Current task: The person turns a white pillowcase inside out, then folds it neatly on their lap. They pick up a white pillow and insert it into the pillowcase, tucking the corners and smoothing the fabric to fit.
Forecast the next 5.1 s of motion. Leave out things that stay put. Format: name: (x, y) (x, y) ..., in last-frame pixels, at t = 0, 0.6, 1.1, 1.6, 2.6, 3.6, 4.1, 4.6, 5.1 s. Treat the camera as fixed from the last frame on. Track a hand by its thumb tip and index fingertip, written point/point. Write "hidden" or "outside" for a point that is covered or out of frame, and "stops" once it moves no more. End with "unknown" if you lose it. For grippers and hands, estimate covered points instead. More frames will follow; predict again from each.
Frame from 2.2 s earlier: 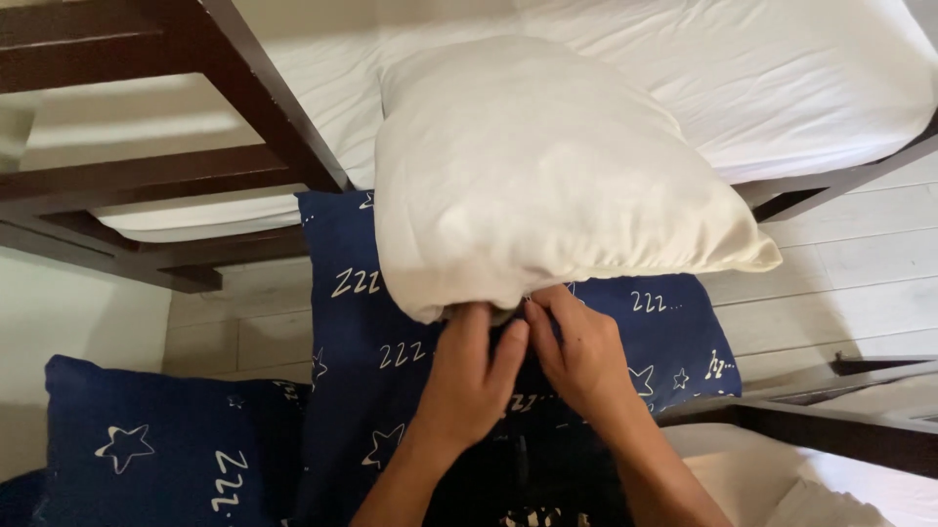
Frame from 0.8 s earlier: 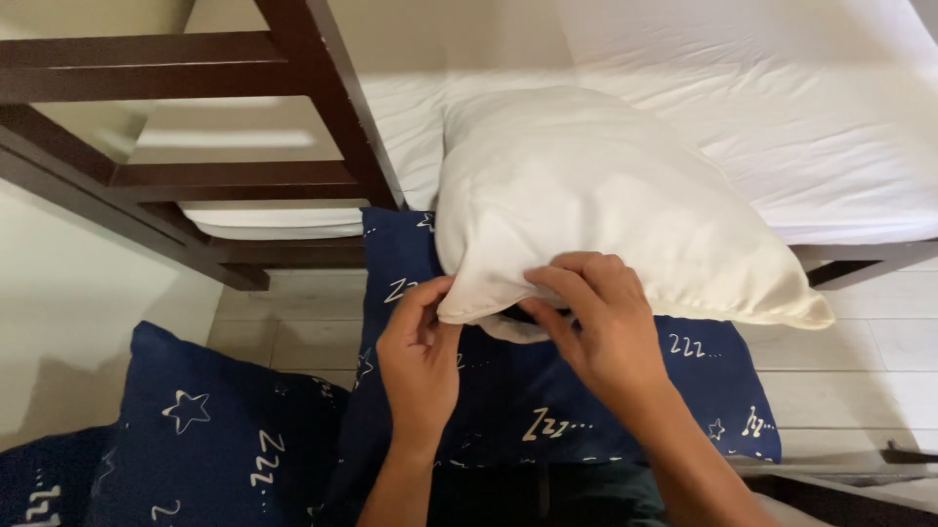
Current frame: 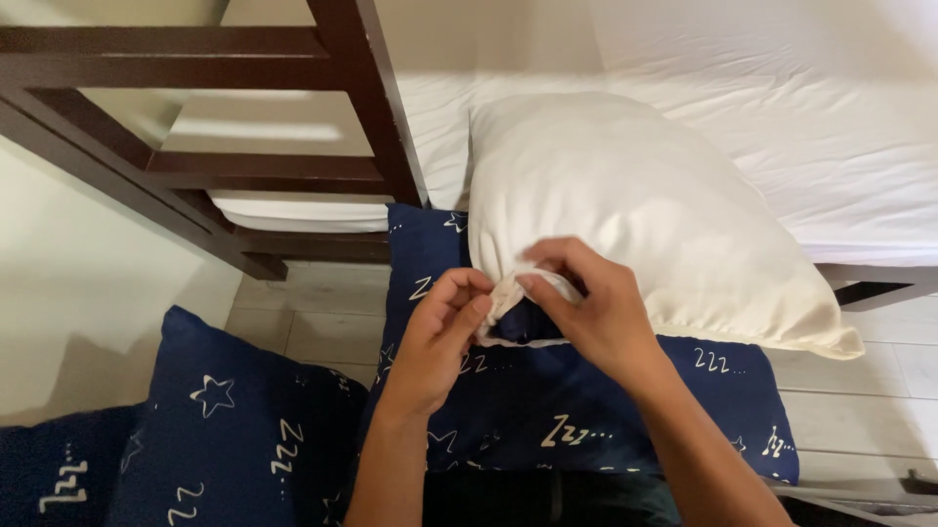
white pillowcase: (623, 227) (624, 228) (634, 235) (627, 229) (619, 236) (603, 227) (613, 223) (623, 222) (634, 207)
navy pillow with stars and Zzz print: (520, 322) (489, 303) (528, 314) (497, 332) (512, 304) (470, 303) (478, 317) (474, 318) (479, 293)
left hand: (488, 298)/(493, 286) (466, 299)/(472, 265) (511, 327)/(500, 297) (434, 284)/(427, 263) (515, 312)/(512, 304) (413, 304)/(420, 293) (574, 346)/(570, 314) (572, 332)/(571, 320) (591, 314)/(599, 282)
right hand: (524, 282)/(521, 258) (529, 330)/(503, 315) (542, 331)/(531, 311) (533, 364)/(522, 347) (526, 305)/(533, 313) (572, 305)/(574, 306) (579, 343)/(593, 325) (630, 352)/(636, 344) (637, 335)/(649, 328)

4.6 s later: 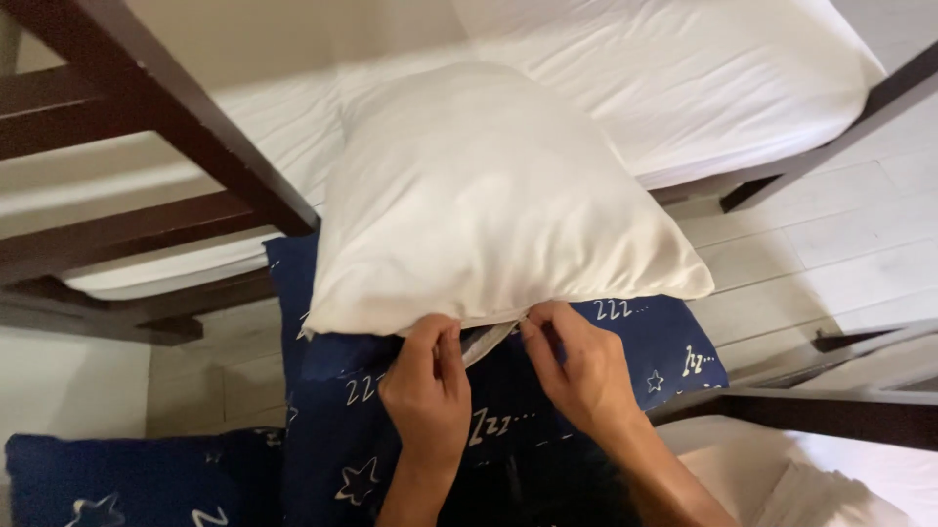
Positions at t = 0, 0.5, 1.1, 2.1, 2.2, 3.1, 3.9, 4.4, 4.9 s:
navy pillow with stars and Zzz print: (352, 348) (347, 321) (352, 349) (394, 336) (400, 337) (456, 326) (451, 333) (443, 332) (506, 319)
left hand: (460, 333)/(452, 322) (473, 309)/(472, 275) (510, 356)/(489, 345) (544, 332)/(515, 316) (577, 341)/(555, 313) (640, 286)/(635, 300) (610, 312)/(633, 273) (627, 315)/(648, 287) (360, 345)/(332, 317)
right hand: (525, 335)/(528, 325) (526, 317)/(531, 310) (525, 333)/(525, 321) (609, 306)/(608, 310) (631, 307)/(629, 312) (695, 305)/(693, 303) (683, 261)/(663, 257) (642, 327)/(647, 303) (733, 308)/(724, 293)

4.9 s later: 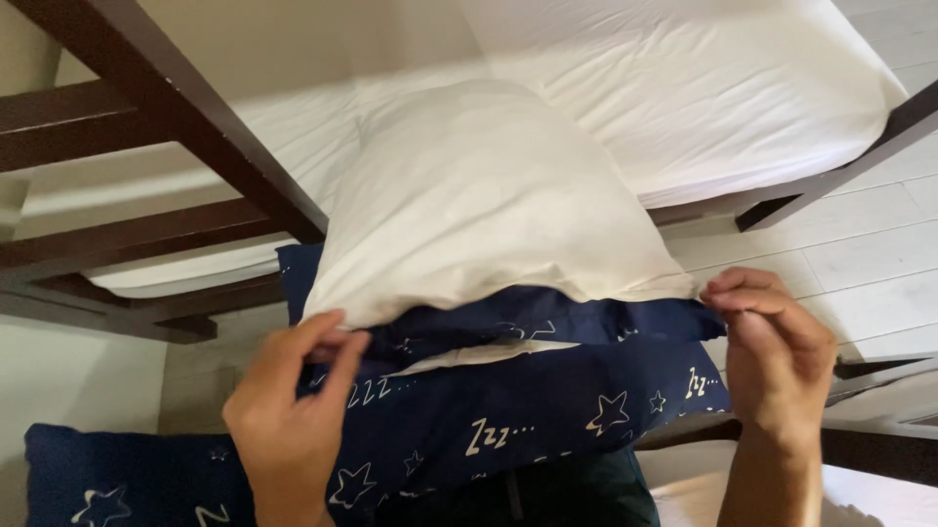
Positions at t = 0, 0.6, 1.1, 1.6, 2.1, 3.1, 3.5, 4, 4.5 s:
white pillowcase: (476, 212) (486, 200) (481, 190) (479, 179) (481, 177) (480, 171) (496, 215) (508, 209) (522, 175)
navy pillow with stars and Zzz print: (506, 322) (510, 322) (490, 317) (501, 288) (498, 291) (532, 279) (551, 364) (578, 348) (510, 310)
left hand: (363, 341)/(338, 313) (332, 275)/(359, 286) (358, 383)/(332, 346) (403, 346)/(392, 324) (393, 350)/(393, 327) (361, 308)/(326, 260) (329, 274)/(358, 284) (521, 347)/(522, 284) (465, 152)/(457, 160)
right hand: (735, 321)/(725, 305) (655, 200)/(633, 186) (668, 317)/(657, 303) (667, 286)/(632, 262) (621, 307)/(614, 280) (402, 410)/(407, 314) (472, 421)/(445, 418) (438, 461)/(405, 441) (555, 380)/(548, 360)

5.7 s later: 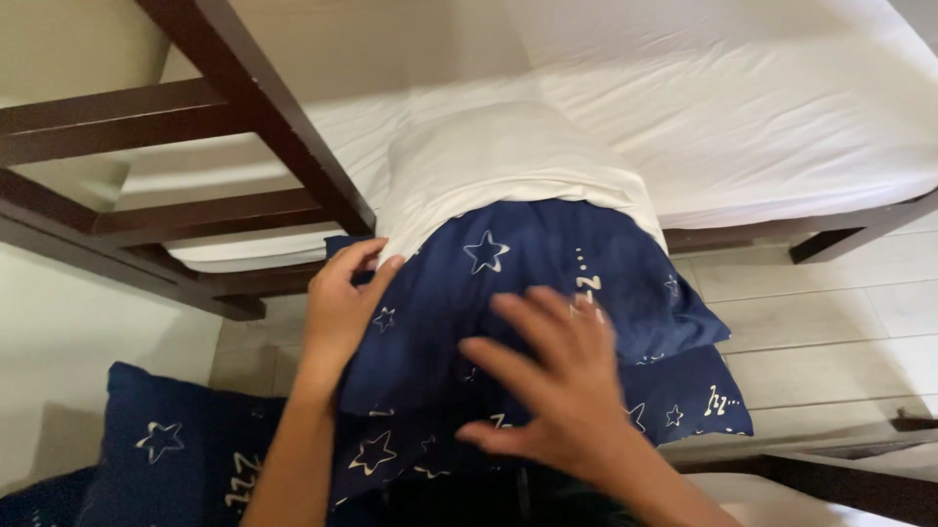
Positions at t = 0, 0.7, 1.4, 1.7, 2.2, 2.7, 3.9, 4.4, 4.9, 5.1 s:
white pillowcase: (513, 161) (518, 179) (522, 182) (493, 171) (527, 165) (491, 127) (412, 143) (390, 83) (512, 164) (489, 159)
navy pillow with stars and Zzz print: (520, 293) (544, 337) (523, 333) (519, 328) (513, 321) (555, 292) (592, 235) (609, 105) (645, 245) (647, 240)
left hand: (398, 265)/(386, 244) (433, 210)/(435, 178) (641, 290)/(634, 291) (615, 233)/(604, 236) (489, 203)/(484, 207) (433, 122)/(423, 103) (460, 210)/(438, 193) (400, 58)/(385, 56) (502, 263)/(504, 264) (541, 273)/(522, 241)
right hand: (460, 424)/(472, 343) (473, 462)/(422, 409) (564, 349)/(578, 304) (550, 369)/(550, 331) (593, 343)/(626, 295) (510, 340)/(481, 315) (626, 316)/(670, 215) (713, 212)/(686, 204) (648, 295)/(597, 261) (627, 300)/(573, 278)

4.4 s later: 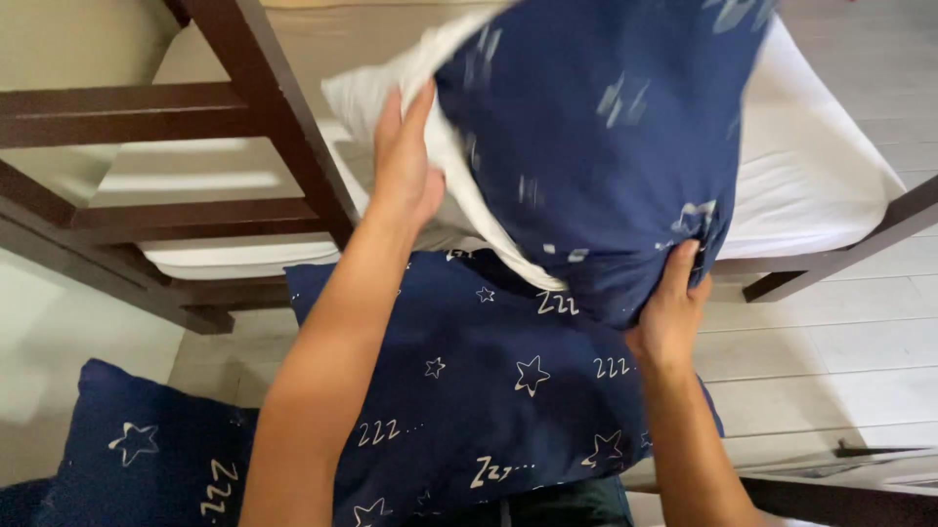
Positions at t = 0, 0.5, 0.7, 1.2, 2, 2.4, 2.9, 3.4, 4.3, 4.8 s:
white pillowcase: (410, 110) (516, 193) (495, 186) (509, 212) (497, 194) (520, 173) (507, 145) (467, 134) (429, 117) (435, 225)
navy pillow with stars and Zzz print: (608, 146) (635, 275) (637, 270) (655, 308) (604, 345) (560, 352) (567, 367) (538, 343) (633, 303) (629, 301)
left hand: (425, 89)/(405, 86) (501, 284)/(503, 285) (538, 296)/(521, 265) (449, 262)/(494, 286) (467, 292)/(481, 299) (471, 273)/(458, 253) (523, 290)/(515, 208) (473, 212)/(450, 164) (496, 250)/(523, 192) (504, 346)/(477, 312)
right hand: (698, 248)/(672, 240) (637, 322)/(590, 288) (617, 326)/(567, 303) (670, 378)/(609, 361) (711, 244)/(754, 182) (550, 331)/(566, 297) (522, 414)/(497, 377) (564, 390)/(553, 357) (704, 406)/(735, 359) (691, 380)/(695, 325)

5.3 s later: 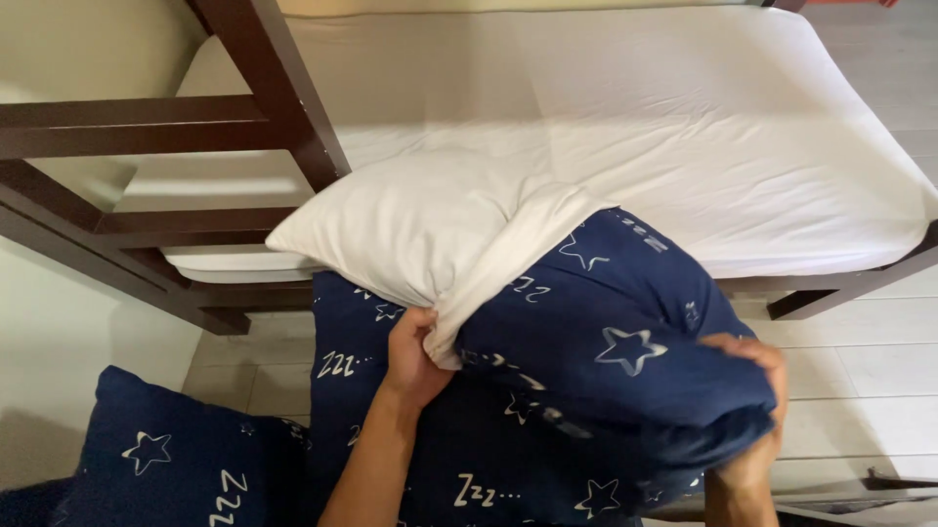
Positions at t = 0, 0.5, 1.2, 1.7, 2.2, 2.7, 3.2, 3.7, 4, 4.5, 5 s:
white pillowcase: (432, 231) (451, 211) (549, 150) (462, 237) (461, 237) (462, 230) (456, 229) (462, 217) (468, 198) (465, 206) (452, 218)
navy pillow with stars and Zzz print: (616, 337) (608, 367) (685, 391) (640, 352) (624, 370) (588, 381) (558, 395) (593, 406) (575, 394) (585, 400) (566, 419)
left hand: (432, 315)/(461, 307) (466, 320)/(462, 262) (475, 301)/(474, 265) (539, 353)/(526, 295) (474, 288)/(483, 287) (429, 371)/(410, 336) (371, 316)/(377, 320) (530, 281)/(540, 280) (494, 254)/(508, 258) (452, 288)/(454, 270) (437, 365)/(442, 342)
right hand: (769, 407)/(726, 350) (618, 489)/(605, 495) (638, 391)/(703, 432) (479, 418)/(479, 405) outside/(646, 476) (561, 344)/(559, 288) (544, 393)/(543, 331) (533, 408)/(526, 351) (526, 424)/(518, 371) (524, 427)/(514, 373) (606, 348)/(614, 321)

